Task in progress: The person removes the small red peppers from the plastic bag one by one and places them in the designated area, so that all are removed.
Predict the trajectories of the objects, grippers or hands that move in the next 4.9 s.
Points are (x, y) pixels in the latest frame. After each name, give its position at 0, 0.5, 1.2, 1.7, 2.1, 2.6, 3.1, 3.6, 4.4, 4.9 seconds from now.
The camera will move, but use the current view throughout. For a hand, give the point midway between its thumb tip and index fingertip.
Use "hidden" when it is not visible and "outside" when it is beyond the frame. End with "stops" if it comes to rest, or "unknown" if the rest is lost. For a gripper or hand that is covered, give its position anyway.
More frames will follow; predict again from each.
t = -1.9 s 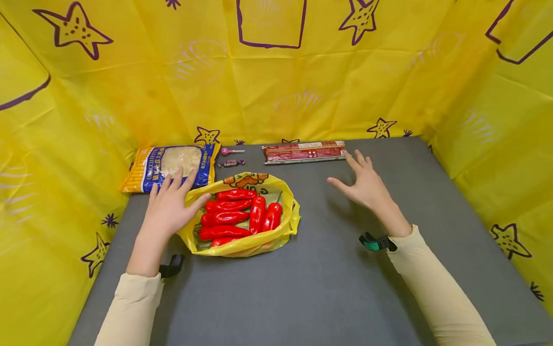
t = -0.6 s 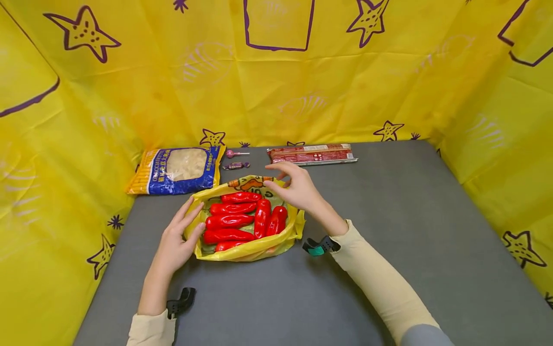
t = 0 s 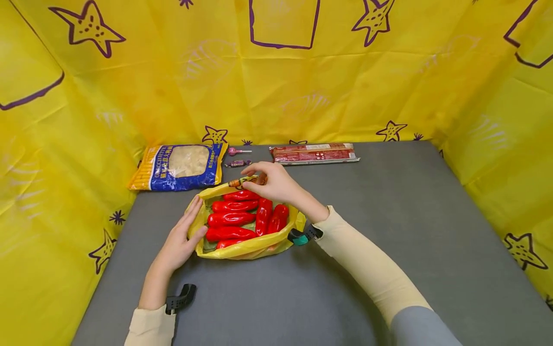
small red pepper: (240, 196) (240, 196) (240, 196) (231, 196) (233, 195) (231, 194) (234, 194) (238, 193) (251, 184) (271, 183)
left hand: (200, 215) (204, 222) (205, 230) (206, 231) (206, 231) (207, 231) (207, 232) (207, 232) (208, 232) (205, 228)
right hand: (238, 181) (235, 189) (227, 191) (224, 195) (224, 196) (219, 197) (221, 197) (226, 195) (235, 182) (253, 172)

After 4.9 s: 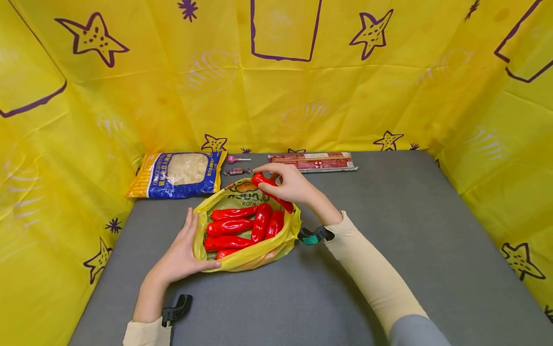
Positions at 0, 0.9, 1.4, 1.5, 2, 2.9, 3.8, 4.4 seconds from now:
small red pepper: (271, 191) (312, 188) (330, 193) (328, 194) stops
right hand: (252, 180) (301, 169) (324, 174) (324, 176) (322, 178) (323, 182) stops

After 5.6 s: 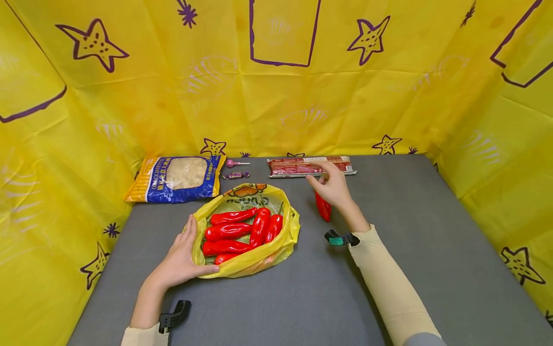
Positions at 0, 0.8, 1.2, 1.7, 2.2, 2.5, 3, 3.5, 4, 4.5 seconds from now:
small red pepper: (232, 216) (232, 216) (232, 216) (232, 216) (231, 219) (231, 219) (232, 218) (234, 217) (240, 216) (247, 212)
right hand: (306, 170) (249, 158) (223, 171) (210, 211) (209, 221) (211, 221) (211, 222) (214, 221) (221, 217) (227, 214)

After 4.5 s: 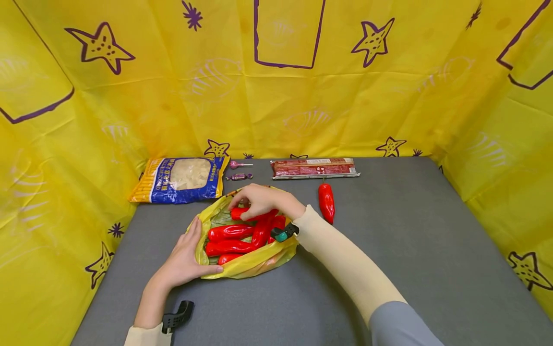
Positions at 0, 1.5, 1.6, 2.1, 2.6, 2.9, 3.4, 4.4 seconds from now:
small red pepper: (250, 213) (281, 205) (286, 204) (316, 203) (348, 199) (353, 201) stops
right hand: (230, 214) (265, 190) (271, 189) (305, 185) (342, 180) (350, 183) (353, 185) (348, 186)

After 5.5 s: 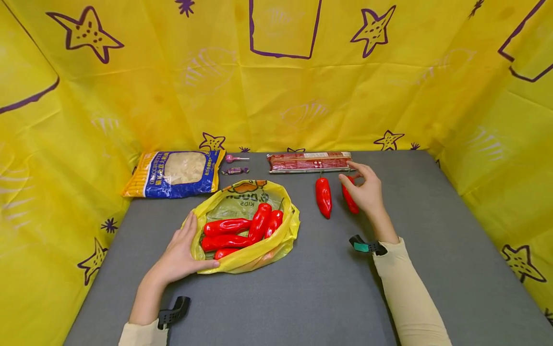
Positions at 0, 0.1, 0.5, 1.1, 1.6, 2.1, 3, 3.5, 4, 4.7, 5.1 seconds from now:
small red pepper: (226, 227) (226, 227) (226, 227) (226, 227) (226, 227) (226, 227) (227, 227) (227, 227) (229, 225) (241, 215) (251, 207)
right hand: (342, 169) (337, 167) (309, 164) (261, 172) (221, 188) (204, 217) (202, 232) (202, 231) (203, 230) (216, 219) (228, 206)

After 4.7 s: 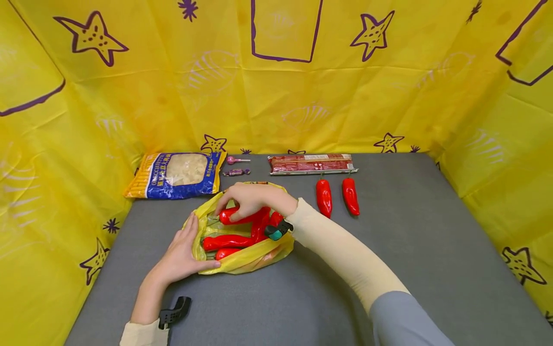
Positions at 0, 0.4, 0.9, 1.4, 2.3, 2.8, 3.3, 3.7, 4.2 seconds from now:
small red pepper: (242, 215) (251, 207) (262, 202) (282, 198) (334, 197) (356, 194) (374, 194) (378, 196) (380, 197)
right hand: (217, 219) (229, 207) (241, 199) (263, 187) (323, 178) (350, 176) (371, 175) (378, 177) (379, 179)

